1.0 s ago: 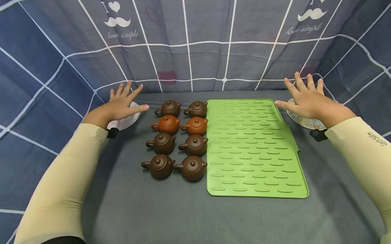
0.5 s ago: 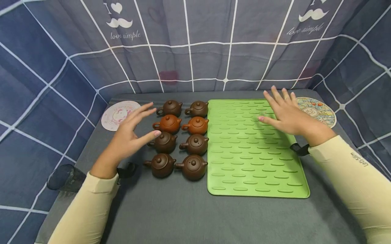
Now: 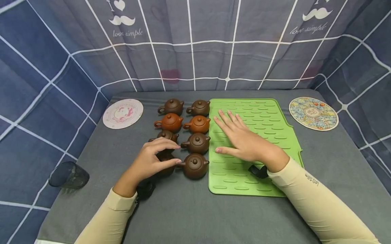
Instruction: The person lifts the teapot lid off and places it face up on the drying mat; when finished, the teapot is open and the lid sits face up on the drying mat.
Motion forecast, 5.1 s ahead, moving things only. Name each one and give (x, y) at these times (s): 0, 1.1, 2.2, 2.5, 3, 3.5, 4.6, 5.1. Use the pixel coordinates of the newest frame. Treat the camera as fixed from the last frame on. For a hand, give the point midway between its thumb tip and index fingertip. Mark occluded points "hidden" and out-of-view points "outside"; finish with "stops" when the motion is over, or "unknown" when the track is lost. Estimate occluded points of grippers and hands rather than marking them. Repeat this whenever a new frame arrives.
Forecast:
brown clay teapot lid: (195, 162) hidden (193, 162) (193, 162) (217, 144) (260, 135) (281, 166) (280, 170)
left hand: (178, 157) (182, 167) stops
right hand: (215, 133) (191, 166) (191, 164) (192, 162) (216, 142) (262, 134) (279, 169) (279, 172)

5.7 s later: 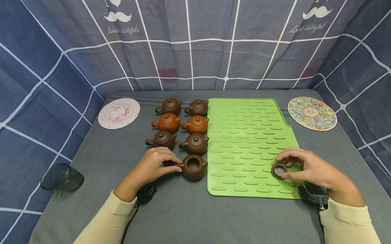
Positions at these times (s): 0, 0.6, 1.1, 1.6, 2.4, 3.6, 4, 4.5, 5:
dark brown clay teapot lid: (195, 140) (195, 140) (195, 140) (195, 140) (195, 140) (194, 142) (195, 141) (196, 138) (211, 131)
left hand: (180, 169) (180, 168) (183, 150) (181, 146) stops
right hand: (281, 170) (275, 156) (256, 148) (215, 144) (193, 141) (191, 142) (190, 141) (193, 134) (209, 133)

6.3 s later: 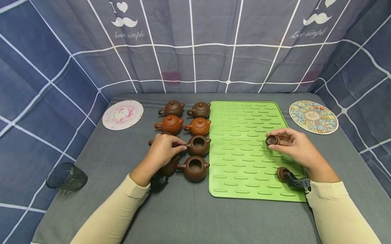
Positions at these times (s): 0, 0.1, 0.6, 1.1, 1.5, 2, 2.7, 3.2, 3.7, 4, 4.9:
dark brown clay teapot lid: (272, 140) (274, 143) (275, 146) (274, 149) stops
left hand: (185, 147) (185, 147) (185, 147) (184, 147) (185, 147) (185, 147) (184, 147) (182, 138) (186, 126) stops
right hand: (270, 142) (271, 143) (273, 147) (274, 149) (277, 148) (281, 144) (255, 132) (234, 126) (207, 119) (200, 117) (200, 120)

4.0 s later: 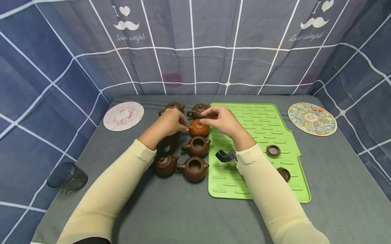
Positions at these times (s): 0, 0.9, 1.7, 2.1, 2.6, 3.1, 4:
orange clay teapot lid: (199, 124) (200, 123) (199, 124) (199, 124) (201, 117) (202, 114) (215, 118)
right hand: (200, 118) (200, 121) (197, 121) (197, 120) (201, 114) (202, 111) (210, 117)

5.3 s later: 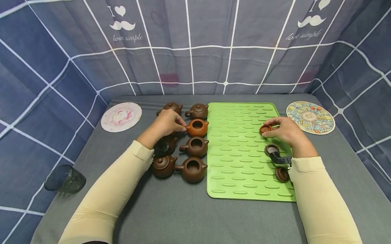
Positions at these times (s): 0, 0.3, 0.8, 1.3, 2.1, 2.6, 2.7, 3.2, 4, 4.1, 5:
left hand: (184, 128) (184, 129) (184, 128) (184, 129) (185, 129) (184, 117) (183, 114) (186, 111) stops
right hand: (264, 129) (265, 130) (270, 123) (269, 118) (250, 119) (239, 118) (233, 117) (209, 108) (200, 101) (199, 102) (195, 107)

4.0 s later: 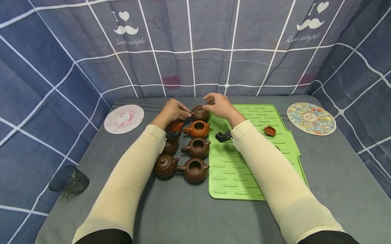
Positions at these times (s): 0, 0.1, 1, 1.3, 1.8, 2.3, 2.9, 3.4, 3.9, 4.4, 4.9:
dark brown clay teapot lid: (200, 109) (200, 109) (199, 110) (200, 110) (199, 107) (208, 105) (240, 97) (261, 103) (263, 110) (266, 111) (264, 115)
right hand: (202, 103) (200, 104) (196, 108) (196, 107) (195, 105) (205, 101) (237, 94) (252, 104) (257, 111) (259, 111) (259, 115)

